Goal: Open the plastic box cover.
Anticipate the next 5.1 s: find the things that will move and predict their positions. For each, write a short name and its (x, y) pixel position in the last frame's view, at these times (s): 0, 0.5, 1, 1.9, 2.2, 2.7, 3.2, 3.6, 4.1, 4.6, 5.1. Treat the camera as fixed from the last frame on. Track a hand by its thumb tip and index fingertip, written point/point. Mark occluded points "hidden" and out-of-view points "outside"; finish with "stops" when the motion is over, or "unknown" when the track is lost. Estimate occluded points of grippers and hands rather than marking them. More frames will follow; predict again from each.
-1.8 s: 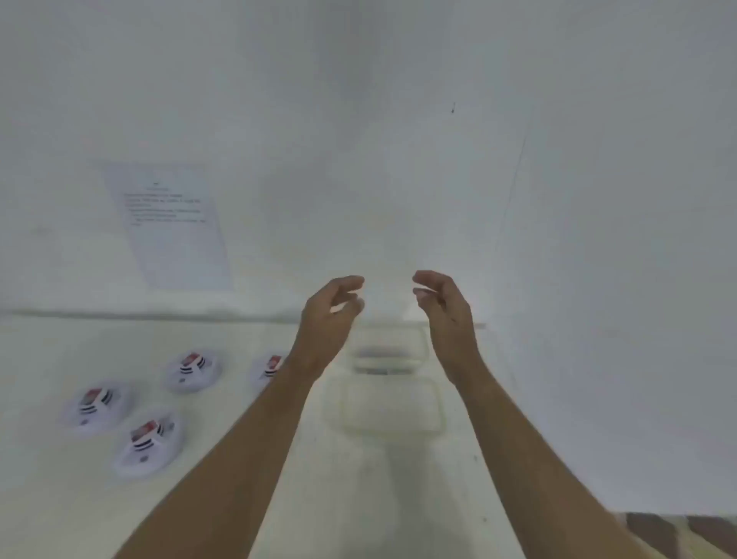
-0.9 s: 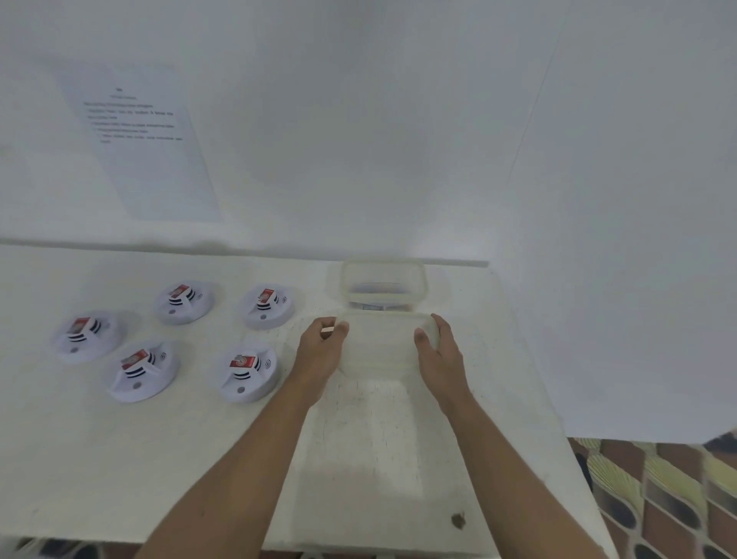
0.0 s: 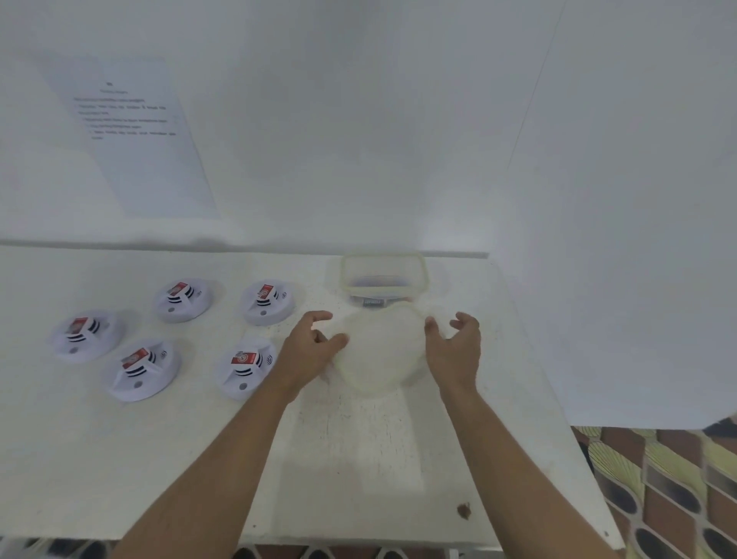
left hand: (345, 333)/(335, 318) (363, 311)/(348, 303) (368, 310)/(359, 296) (371, 325)/(333, 327) (370, 325)/(346, 302) (375, 319)/(361, 307) (371, 327)/(363, 307) (378, 347)/(348, 329) (365, 314)/(356, 298) (361, 320)/(359, 305) (371, 317)/(357, 312)
right hand: (433, 318)/(457, 313) (405, 319)/(413, 298) (401, 318)/(410, 297) (432, 331)/(447, 309) (421, 324)/(433, 311) (419, 324)/(433, 312) (416, 323)/(425, 311) (413, 323)/(420, 315) (406, 321)/(411, 302) (405, 320)/(407, 305) (394, 321)/(397, 305)

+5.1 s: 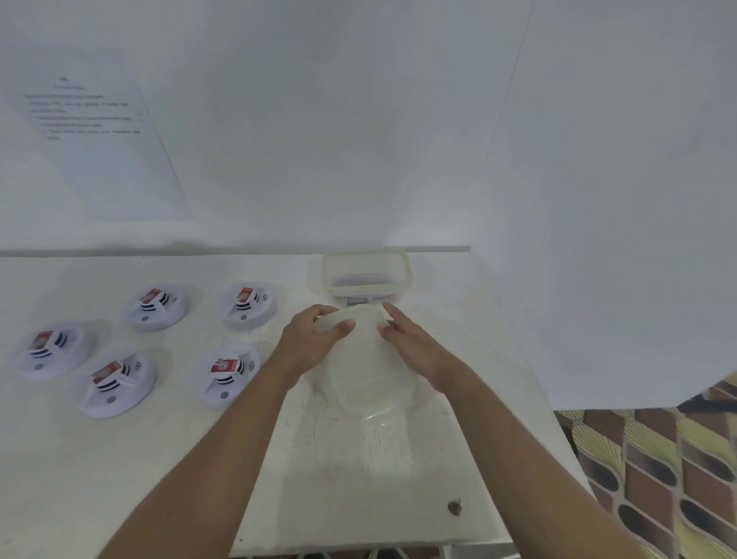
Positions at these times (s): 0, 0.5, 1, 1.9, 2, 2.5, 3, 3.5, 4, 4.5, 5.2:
clear lid with green rim: (366, 358) (371, 336) (370, 325) (363, 438) (364, 437) (365, 433) (360, 436) stops
clear plastic box: (368, 370) (371, 349) (370, 342) stops
left hand: (355, 316)/(340, 312) (343, 320)/(312, 331) (299, 326)/(307, 327) (310, 440)/(293, 409) (311, 441)/(300, 416) (309, 435)/(304, 412) (308, 360)/(312, 353) (345, 261)/(323, 250) (342, 252)/(333, 254) (359, 253)/(341, 255) (360, 241)/(346, 237)
right hand: (378, 320)/(381, 303) (417, 333)/(426, 318) (433, 332)/(441, 307) (419, 452)/(422, 404) (418, 453)/(421, 409) (407, 452)/(414, 415) (407, 366)/(406, 345) (397, 267)/(403, 250) (391, 257)/(402, 243) (389, 246)/(403, 231) (388, 244)/(391, 238)

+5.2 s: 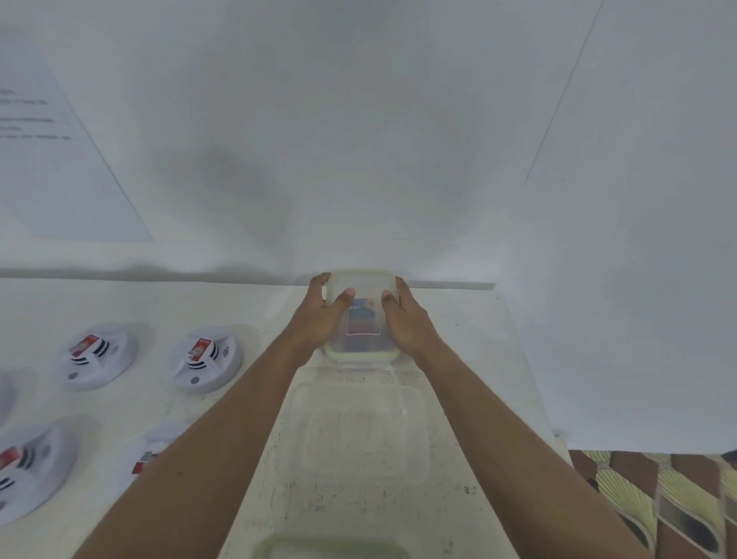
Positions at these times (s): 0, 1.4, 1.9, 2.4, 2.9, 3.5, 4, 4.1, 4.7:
left hand: (352, 285)/(336, 274) (348, 295)/(303, 301) (321, 286)/(327, 285) (329, 290)/(324, 272) (355, 312)/(314, 331) (369, 296)/(350, 279) (368, 300)/(344, 277) (370, 299)/(342, 276) (357, 294)/(308, 286)
right hand: (388, 290)/(394, 276) (396, 293)/(411, 283) (398, 293)/(411, 281) (400, 291)/(408, 281) (395, 288)/(424, 278) (392, 284)/(396, 284) (393, 284)/(395, 284) (393, 285)/(395, 285) (406, 296)/(413, 281)

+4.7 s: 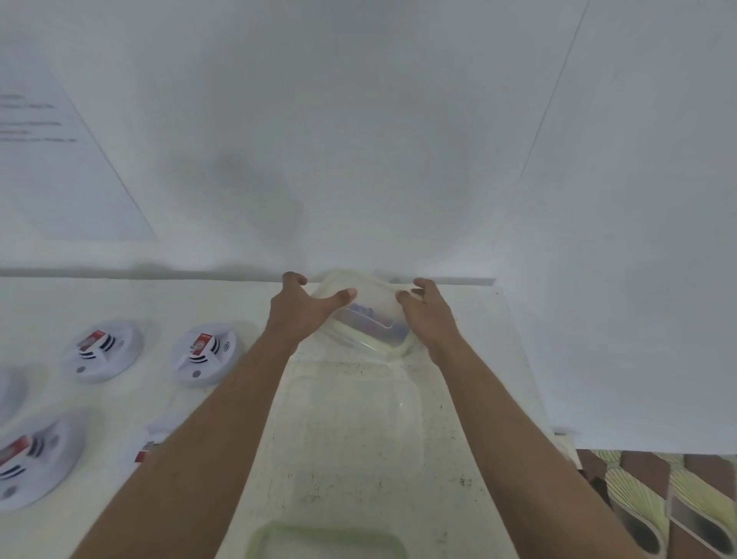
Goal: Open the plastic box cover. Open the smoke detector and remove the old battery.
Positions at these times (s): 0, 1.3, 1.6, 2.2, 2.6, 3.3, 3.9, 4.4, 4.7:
clear lid with green rim: (367, 311) (353, 300) (331, 339) outside outside outside outside stops
left hand: (354, 288)/(308, 282) (277, 281)/(287, 275) (236, 328)/(240, 324) (219, 545)/(196, 484) outside/(214, 541) outside/(257, 535) outside (52, 558)/(70, 504) outside/(81, 508)
right hand: (404, 290)/(411, 276) (428, 291)/(423, 282) (422, 341)/(428, 331) outside/(411, 545) outside/(409, 558) outside/(438, 515) outside/(265, 554) (97, 518)/(125, 438) (127, 506)/(151, 418)

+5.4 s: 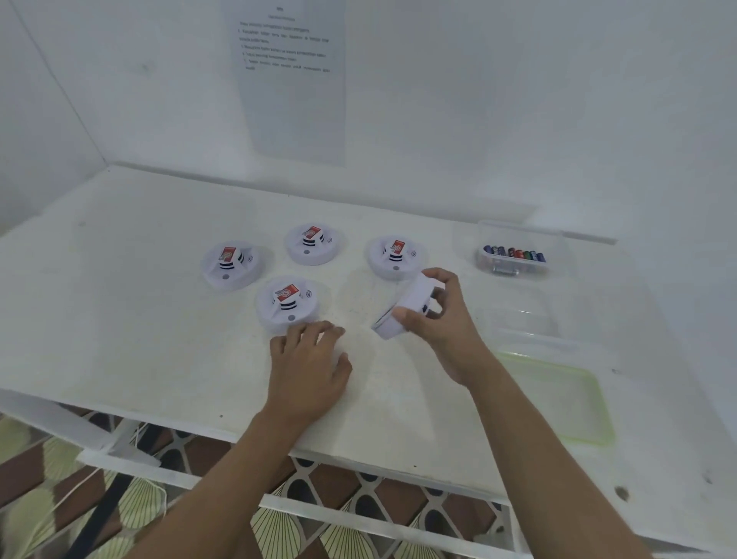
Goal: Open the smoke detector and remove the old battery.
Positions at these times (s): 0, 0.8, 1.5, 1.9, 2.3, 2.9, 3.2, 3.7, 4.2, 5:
white round smoke detector: (409, 305) (476, 321) (490, 315) (491, 322) (492, 324) (510, 310) (506, 309) (503, 319) (500, 282) (524, 325)
white mounting plate: hidden (481, 314) (498, 309) (504, 314) (495, 311) (423, 332) (413, 342) stops
blue and yellow battery: hidden hidden hidden hidden (517, 333) (530, 308) (526, 307) (526, 314) (520, 271) (529, 319)
left hand: (341, 355)/(338, 337) (443, 302)/(452, 311) (487, 335)/(478, 283) (484, 344)/(483, 293) (480, 340)/(471, 294) (420, 358)/(405, 324) (412, 363)/(391, 331) (468, 294)/(479, 305) (488, 298)/(475, 293) (505, 307)/(496, 287)
right hand: (390, 317)/(417, 276) (494, 367)/(465, 281) (506, 359)/(475, 286) (508, 366)/(473, 293) (507, 367)/(482, 290) (505, 352)/(509, 284) (500, 351)/(505, 285) (509, 363)/(499, 288) (527, 287)/(521, 274) (549, 277)/(528, 287)

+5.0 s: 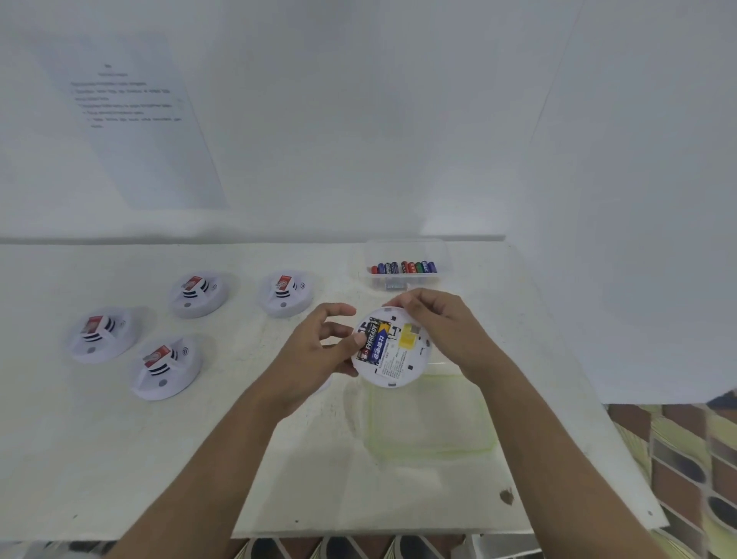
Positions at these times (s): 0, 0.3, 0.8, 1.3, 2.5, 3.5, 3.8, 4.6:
white round smoke detector: (390, 346) (390, 337) (395, 336) (416, 341) (463, 288) (480, 291) (489, 298) (473, 298)
blue and yellow battery: (379, 343) (378, 334) (382, 336) (404, 341) (413, 298) (415, 342) stops
left hand: (364, 333)/(358, 313) (365, 327)/(363, 305) (362, 323)/(384, 313) (382, 322)/(401, 322) (404, 285)/(403, 282) (454, 287)/(462, 272) (464, 307)/(473, 295) (453, 302)/(455, 297)
right hand: (402, 295)/(388, 308) (395, 390)/(384, 297) (400, 386)/(387, 305) (423, 388)/(407, 311) (440, 326)/(477, 269) (472, 330)/(481, 266) (494, 338)/(481, 272) (473, 340)/(466, 273)

